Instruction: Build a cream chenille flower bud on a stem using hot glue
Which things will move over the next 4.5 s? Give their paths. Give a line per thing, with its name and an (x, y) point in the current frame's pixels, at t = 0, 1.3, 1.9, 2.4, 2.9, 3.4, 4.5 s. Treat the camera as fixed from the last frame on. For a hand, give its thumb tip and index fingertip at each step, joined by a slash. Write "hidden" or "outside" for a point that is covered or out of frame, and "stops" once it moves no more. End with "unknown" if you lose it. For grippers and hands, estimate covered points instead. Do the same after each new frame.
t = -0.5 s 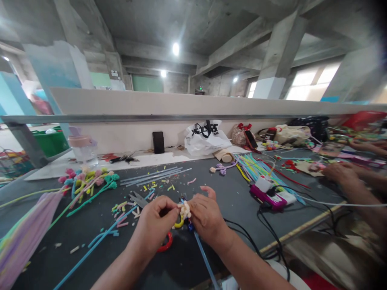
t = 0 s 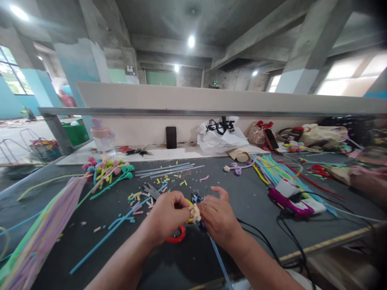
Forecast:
cream chenille flower bud: (195, 213) (200, 218) (201, 219) (201, 220) (202, 229) (203, 239) (207, 206)
left hand: (186, 213)/(187, 214) (191, 213)/(191, 224) (193, 214)/(196, 226) (193, 211)/(201, 209) (197, 220)/(201, 229) (202, 235)/(204, 245) (198, 206)/(201, 211)
right hand: (202, 209)/(197, 215) (200, 216)/(204, 229) (200, 217)/(203, 228) (204, 223)/(205, 234) (203, 231)/(203, 250) (202, 246)/(209, 259) (209, 206)/(208, 216)

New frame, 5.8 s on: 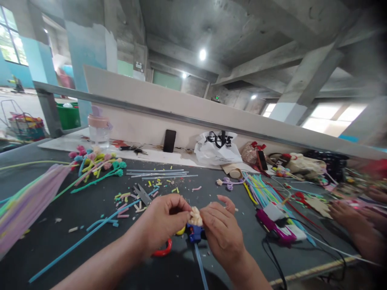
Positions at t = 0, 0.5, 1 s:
cream chenille flower bud: (195, 217) (194, 221) (215, 220)
left hand: (189, 216)/(190, 220) (188, 223)/(186, 222) (190, 206)/(190, 212)
right hand: (205, 218)/(197, 223) (206, 221)/(196, 222) (216, 221)/(208, 230)

